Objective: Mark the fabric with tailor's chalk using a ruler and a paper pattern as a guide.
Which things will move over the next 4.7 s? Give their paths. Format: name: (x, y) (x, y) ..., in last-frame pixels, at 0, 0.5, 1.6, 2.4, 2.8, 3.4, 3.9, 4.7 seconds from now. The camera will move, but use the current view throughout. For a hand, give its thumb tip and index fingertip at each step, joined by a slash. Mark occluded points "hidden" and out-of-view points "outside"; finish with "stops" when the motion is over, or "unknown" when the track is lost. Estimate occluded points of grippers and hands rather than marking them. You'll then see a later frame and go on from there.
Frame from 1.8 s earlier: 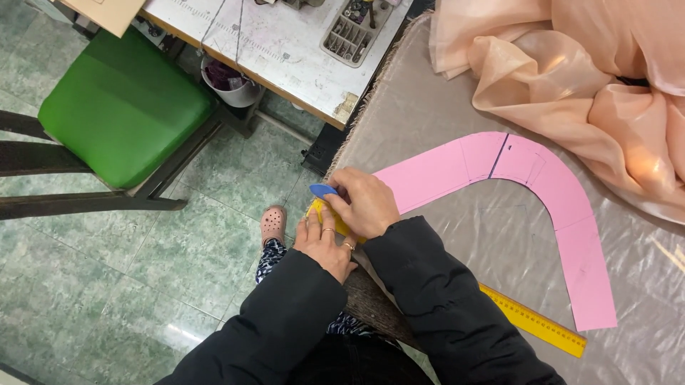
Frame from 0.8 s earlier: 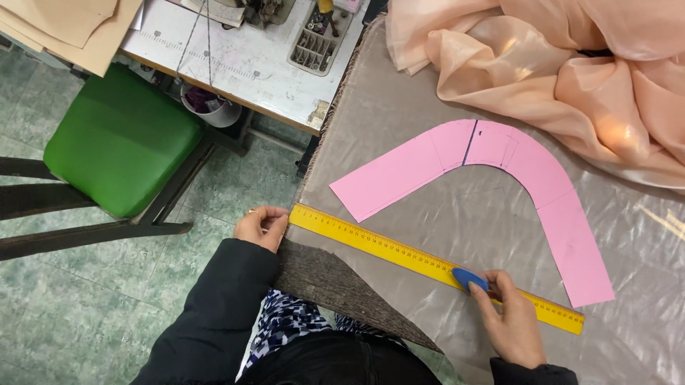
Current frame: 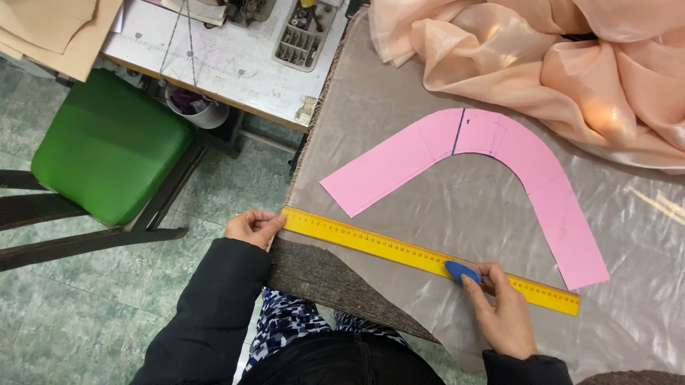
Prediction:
blue tailor's chalk: (462, 272) (608, 308) (603, 311) (604, 313) (602, 313) (534, 245) (310, 192) (288, 193)
left hand: (283, 217)/(277, 221) (278, 217)/(274, 221) (281, 214)/(275, 219) (282, 214)/(277, 220) (282, 214)/(277, 220) (294, 220)/(293, 216) (321, 251)/(308, 221) (332, 258)/(321, 222)
right hand: (464, 279)/(465, 276) (608, 311)/(608, 315) (605, 313)/(606, 320) (606, 315)/(606, 322) (606, 316)/(606, 324) (534, 254)/(549, 251) (318, 195)/(319, 189) (294, 196)/(294, 194)

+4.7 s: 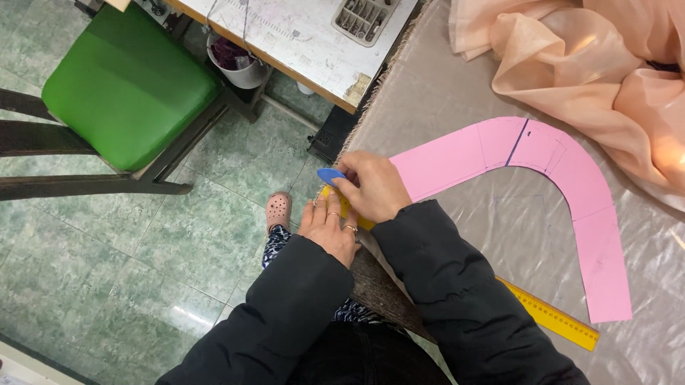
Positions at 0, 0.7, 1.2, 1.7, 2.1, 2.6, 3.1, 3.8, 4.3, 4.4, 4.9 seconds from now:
yellow ruler: (454, 265) (452, 266) (443, 261) (451, 264) (452, 265) (457, 266) (464, 275) (453, 334) (446, 282) (454, 250) (325, 110)
blue tailor's chalk: (333, 176) (495, 265) (562, 320) (570, 335) (566, 336) (568, 337) (579, 340) (557, 329) (549, 310) (542, 294) (440, 215)
left hand: (358, 249)/(352, 210) (348, 236)/(348, 208) (362, 233)/(363, 212) (356, 227)/(365, 206) (357, 228)/(366, 206) (361, 228)/(373, 206) (368, 229)/(367, 216) (365, 280)/(345, 276) (377, 211)/(370, 190) (375, 182)/(328, 117) (393, 204)/(381, 173)
right hand: (338, 180)/(339, 178) (497, 274)/(506, 274) (563, 329)/(562, 327) (571, 344)/(570, 343) (568, 346)/(567, 343) (569, 345)/(570, 343) (581, 350)/(579, 348) (562, 339)/(558, 336) (553, 320)/(551, 318) (544, 306)/(546, 300) (442, 225)/(440, 220)

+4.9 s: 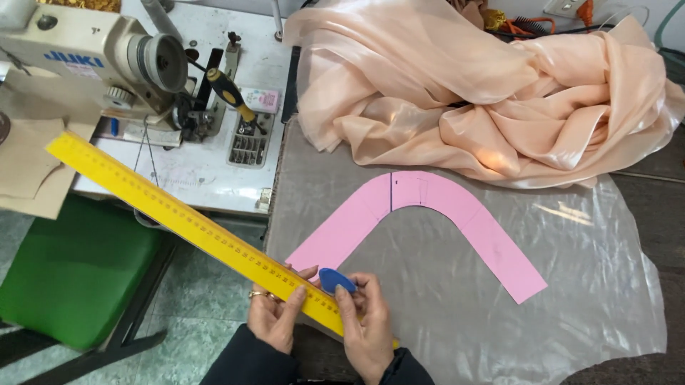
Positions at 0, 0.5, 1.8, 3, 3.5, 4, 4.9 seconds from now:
yellow ruler: (223, 246) (242, 157) (275, 195) (286, 200) (294, 201) (285, 202) (286, 202)
blue tailor's chalk: (337, 282) (402, 272) (469, 242) (427, 207) (427, 207) (447, 202) (457, 214)
left hand: (301, 289)/(288, 267) (191, 188)/(185, 191) (258, 190)/(247, 196) (262, 196)/(252, 194) (271, 198)/(262, 196) (271, 200)/(266, 195) (271, 199)/(269, 194)
right hand: (338, 290)/(341, 285) (403, 282)/(406, 279) (470, 248)/(473, 250) (429, 209)/(429, 210) (428, 209)/(433, 214) (447, 206)/(455, 214) (456, 219)/(464, 225)

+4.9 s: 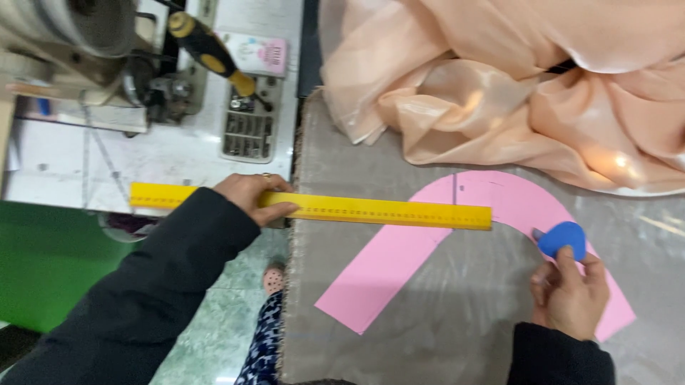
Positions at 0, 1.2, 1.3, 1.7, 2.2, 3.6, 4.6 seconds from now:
blue tailor's chalk: (563, 241) (547, 235) (545, 235) (546, 236) (518, 234) (508, 234) (502, 229)
left hand: (294, 207)/(288, 194) (294, 206)/(289, 199) (294, 206)/(290, 198) (294, 206)/(288, 198) (294, 206)/(288, 199) (295, 206)/(290, 199) (445, 253)/(460, 237)
right hand: (561, 247)/(573, 258) (548, 244)/(555, 255) (545, 242)/(554, 254) (544, 245)/(552, 249) (518, 241)/(525, 246) (508, 239)/(518, 244) (506, 237)/(508, 234)

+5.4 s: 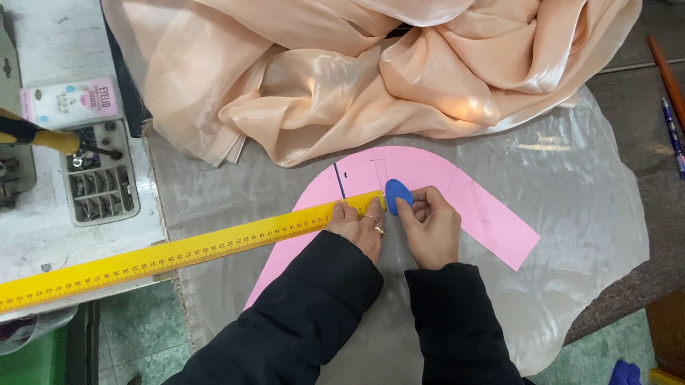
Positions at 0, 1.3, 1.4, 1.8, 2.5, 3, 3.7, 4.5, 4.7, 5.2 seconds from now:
yellow ruler: (187, 250) (176, 253) (178, 254) (191, 251) (199, 247) (183, 222) (175, 199) (198, 184) stops
blue tailor's chalk: (398, 197) (411, 209) (408, 206) (388, 206) (391, 208) (424, 188) stops
left hand: (355, 243)/(374, 216) (345, 245)/(368, 218) (342, 241)/(364, 214) (154, 233)/(147, 211) (164, 257)/(152, 254) (153, 223)/(145, 223) (148, 199)/(142, 200) (150, 184)/(142, 189) stops
right hand: (402, 198)/(407, 201) (414, 218)/(417, 219) (411, 215)/(415, 216) (392, 211)/(394, 207) (394, 214)/(402, 214) (428, 195)/(437, 202) stops

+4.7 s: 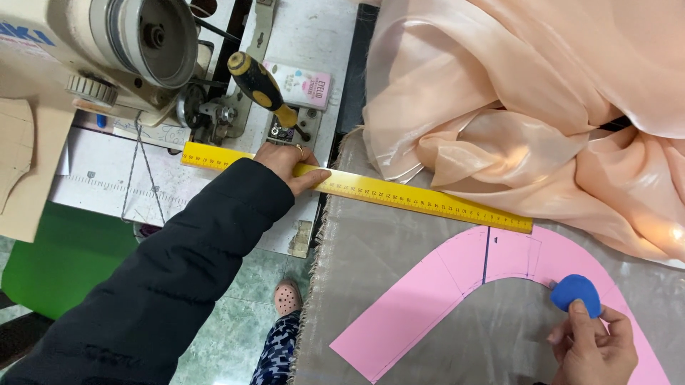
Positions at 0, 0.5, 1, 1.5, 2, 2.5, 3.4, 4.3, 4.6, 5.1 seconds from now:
yellow ruler: (359, 187) (359, 187) (358, 187) (357, 187) (356, 186) (357, 186) (347, 185) (338, 180) (326, 181) (340, 183)
blue tailor's chalk: (576, 295) (572, 294) (569, 295) (570, 293) (572, 274) (571, 273) (570, 241) (544, 229) (539, 229) (563, 209)
left hand: (328, 172)/(312, 173) (327, 173)/(311, 171) (328, 173)/(312, 171) (328, 174)/(312, 170) (328, 173)/(310, 171) (328, 173)/(311, 171) (325, 173)/(309, 171) (489, 249)/(493, 241) (485, 247)/(500, 232) (495, 249)/(501, 236)
right hand: (578, 301)/(590, 314) (575, 300)/(587, 315) (571, 298)/(584, 312) (573, 298)/(584, 309) (573, 280)/(591, 294) (573, 279)/(588, 291) (573, 246)/(578, 251) (548, 237)/(551, 237) (547, 236)/(544, 236) (575, 215)/(572, 213)

